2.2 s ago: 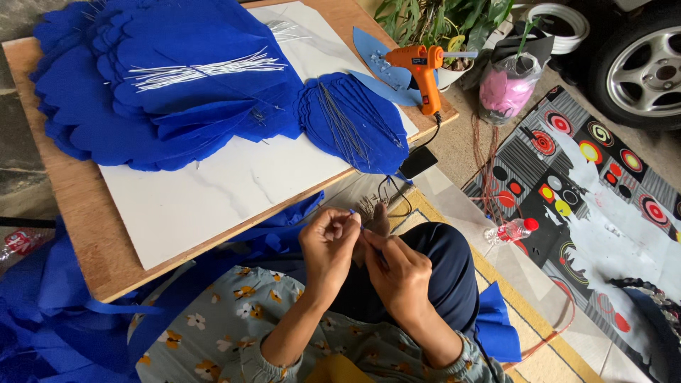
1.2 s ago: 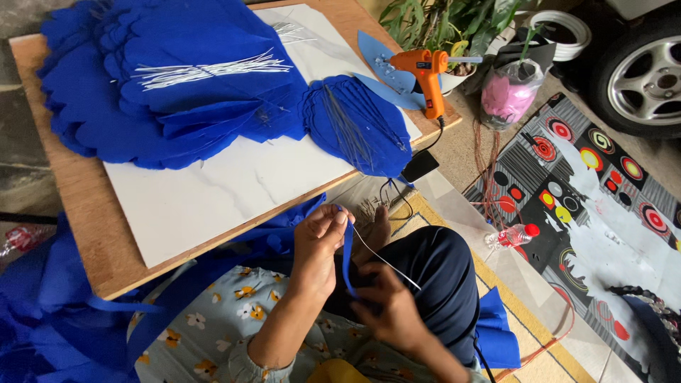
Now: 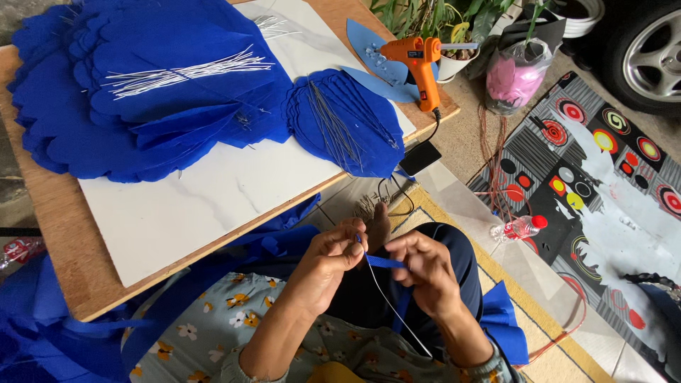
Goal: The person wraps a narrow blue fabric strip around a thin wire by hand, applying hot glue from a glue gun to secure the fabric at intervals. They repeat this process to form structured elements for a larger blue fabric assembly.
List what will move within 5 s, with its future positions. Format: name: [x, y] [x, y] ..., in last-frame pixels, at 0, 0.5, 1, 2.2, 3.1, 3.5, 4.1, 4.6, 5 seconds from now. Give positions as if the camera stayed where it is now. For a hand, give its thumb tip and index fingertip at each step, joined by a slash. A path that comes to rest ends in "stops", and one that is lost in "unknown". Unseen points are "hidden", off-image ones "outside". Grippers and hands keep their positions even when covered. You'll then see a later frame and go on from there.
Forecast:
thin white wire: [381, 289] [377, 283] [370, 245] [359, 242] [359, 245] [351, 238] [356, 254] [353, 238] [355, 235]
narrow blue fabric strip: [383, 263] [373, 259] [365, 236] [377, 248] [372, 245] [342, 224] [360, 249] [360, 243] [376, 263]
left hand: [364, 256]/[362, 252] [366, 248]/[363, 242] [364, 239]/[360, 241] [355, 234]/[355, 238] [356, 239]/[356, 240] [343, 223]/[334, 241] [348, 233]/[348, 237] [346, 227]/[343, 232] [350, 226]/[343, 235]
right hand: [416, 271]/[389, 250] [377, 266]/[375, 259] [378, 254]/[376, 251] [368, 247]/[360, 252] [365, 247]/[362, 260] [360, 248]/[356, 245] [362, 247]/[347, 251] [364, 246]/[359, 242] [361, 246]/[359, 242]

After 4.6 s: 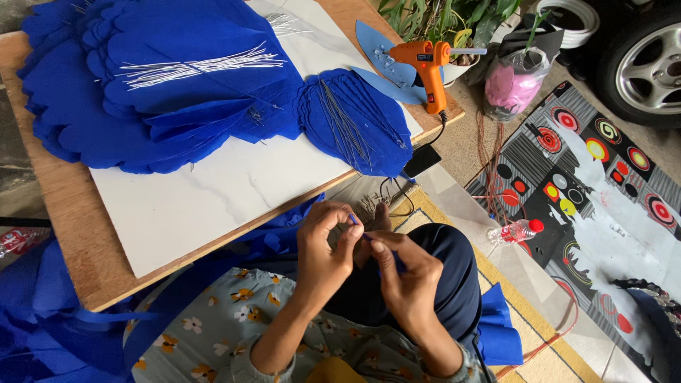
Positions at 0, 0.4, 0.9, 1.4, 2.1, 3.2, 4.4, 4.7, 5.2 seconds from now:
narrow blue fabric strip: [370, 240] [387, 260] [397, 245] [396, 254] [396, 241] [389, 241] [395, 235] [389, 238] [389, 246]
left hand: [358, 224]/[354, 229] [362, 223]/[355, 231] [371, 230]/[368, 229] [368, 226]/[364, 232] [373, 230]/[371, 229] [363, 220]/[358, 223] [368, 222]/[369, 222] [367, 222]/[362, 220] [360, 217]/[352, 218]

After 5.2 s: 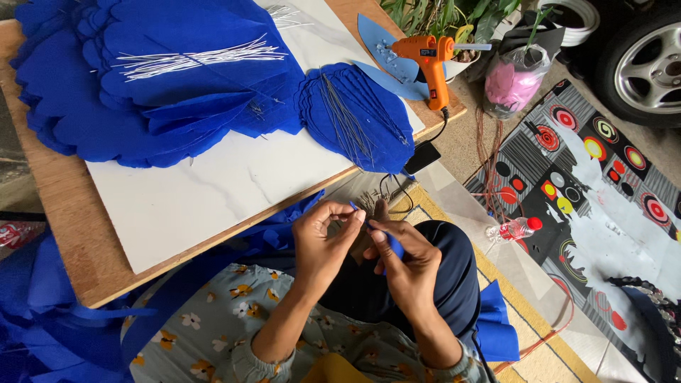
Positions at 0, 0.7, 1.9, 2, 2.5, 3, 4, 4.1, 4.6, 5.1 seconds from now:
orange hot glue gun: [430, 56] [430, 56] [430, 56] [430, 56] [431, 53] [467, 39] [407, 217] [402, 216] [398, 216] [396, 218]
thin white wire: [366, 223] [373, 222] [360, 235] [348, 229] [298, 178] [296, 176] [303, 179] [310, 182] stops
narrow blue fabric strip: [393, 244] [398, 231] [386, 211] [379, 205] [312, 160] [307, 161] [315, 168] [319, 171] stops
left hand: [363, 214]/[354, 215] [377, 224]/[373, 218] [347, 222]/[341, 225] [336, 218]/[330, 221] [281, 176]/[274, 174] [276, 173]/[269, 173] [284, 177]/[284, 187] [292, 179]/[291, 190] [297, 179]/[297, 188] [297, 179]/[300, 186]
right hand: [373, 232]/[370, 224] [376, 223]/[372, 232] [421, 201]/[410, 209] [443, 181]/[435, 168] [423, 72]/[436, 84] [463, 56]/[454, 54] [394, 235]/[395, 223] [389, 234]/[393, 221] [385, 232]/[388, 226] [383, 235]/[383, 227]

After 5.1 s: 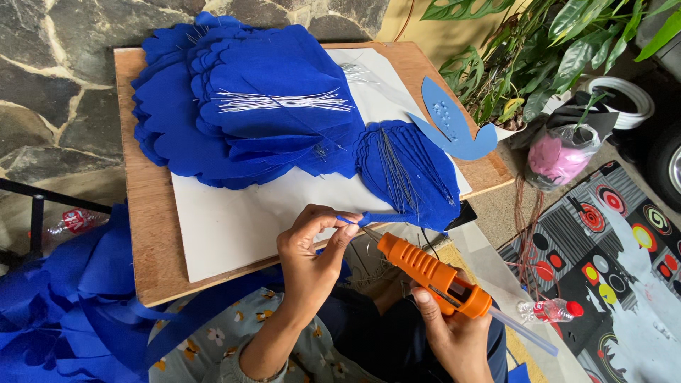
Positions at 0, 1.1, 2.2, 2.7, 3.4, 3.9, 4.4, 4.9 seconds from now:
orange hot glue gun: [437, 277] [439, 279] [440, 281] [440, 283] [551, 137] [482, 124] [488, 128] [488, 128]
thin white wire: [365, 231] [363, 231] [367, 232] [364, 230] [380, 234] [381, 233] [379, 238] [382, 252]
narrow blue fabric strip: [377, 218] [376, 218] [379, 217] [377, 217] [386, 215] [384, 212] [379, 216] [386, 244]
left hand: [352, 222]/[353, 229] [351, 223]/[353, 228] [351, 223]/[353, 228] [351, 222]/[348, 235] [366, 227]/[365, 233] [365, 227]/[364, 233] [362, 229]/[357, 237] [370, 238]/[363, 250]
right hand: [420, 290]/[421, 282] [424, 291]/[429, 278] [426, 294]/[431, 282] [425, 295]/[432, 284] [531, 142]/[535, 136] [469, 133]/[485, 150] [521, 176]/[513, 181] [404, 244]/[389, 242]

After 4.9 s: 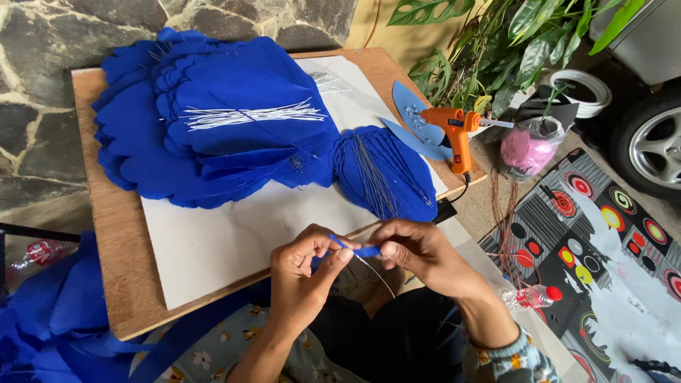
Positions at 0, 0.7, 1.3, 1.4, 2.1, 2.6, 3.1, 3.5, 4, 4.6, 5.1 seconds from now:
thin white wire: [362, 261] [353, 254] [344, 260] [345, 262] [381, 305] [387, 294] [367, 267] [364, 273] [353, 273] [386, 305] [390, 313]
narrow blue fabric strip: [366, 252] [363, 288] [356, 291] [356, 291] [370, 279] [400, 284] [386, 289] [367, 294] [352, 297] [373, 290] [410, 296]
left hand: [349, 248]/[343, 260] [340, 252]/[344, 253] [329, 258]/[334, 262] [330, 261]/[334, 265] [362, 282]/[356, 283] [372, 272]/[378, 276] [349, 259]/[359, 261] [344, 270]/[354, 273] [334, 269]/[340, 272] [364, 286]/[360, 296] [373, 287]/[369, 273]
right hand: [384, 250]/[369, 250] [374, 310]/[368, 300] [398, 326]/[366, 317] [372, 329]/[365, 311] [377, 285]/[385, 291] [435, 292]/[445, 303] [402, 314]/[407, 274] [373, 342]/[393, 350] [370, 329]/[356, 330] [378, 289]/[384, 300] [447, 312]/[460, 311]

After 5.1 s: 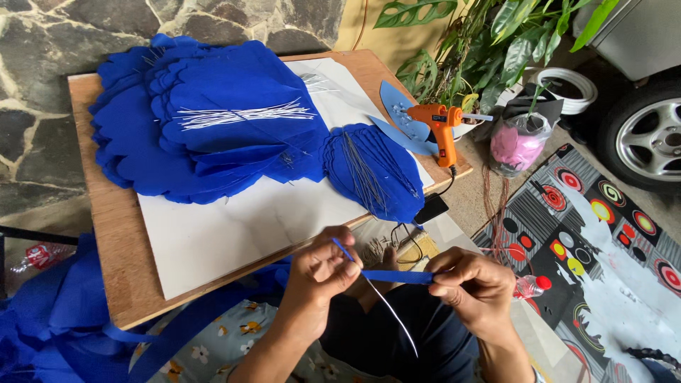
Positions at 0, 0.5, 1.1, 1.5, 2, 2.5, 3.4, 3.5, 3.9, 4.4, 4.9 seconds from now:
thin white wire: [378, 293] [347, 251] [343, 265] [367, 289] [383, 299] [363, 263] [336, 264] [338, 277] [370, 294] [383, 296] [386, 283]
narrow blue fabric strip: [396, 277] [362, 271] [334, 287] [347, 284] [398, 286] [386, 287] [331, 288] [331, 288] [369, 271] [400, 278] [398, 273]
left hand: [361, 269]/[357, 256] [328, 249]/[337, 249] [316, 259]/[322, 259] [341, 268]/[339, 273] [367, 272]/[369, 274] [351, 255]/[354, 258] [311, 256]/[315, 260] [319, 266]/[323, 266] [354, 274]/[348, 265] [372, 269]/[370, 270] [375, 265]/[376, 269]
right hand: [431, 290]/[443, 288] [386, 306]/[390, 305] [353, 320]/[344, 334] [343, 301]/[352, 281] [428, 289]/[445, 298] [408, 327]/[400, 318] [345, 329]/[331, 337] [342, 317]/[328, 322] [381, 268]/[383, 283] [427, 272]/[430, 275] [438, 229]/[398, 255]

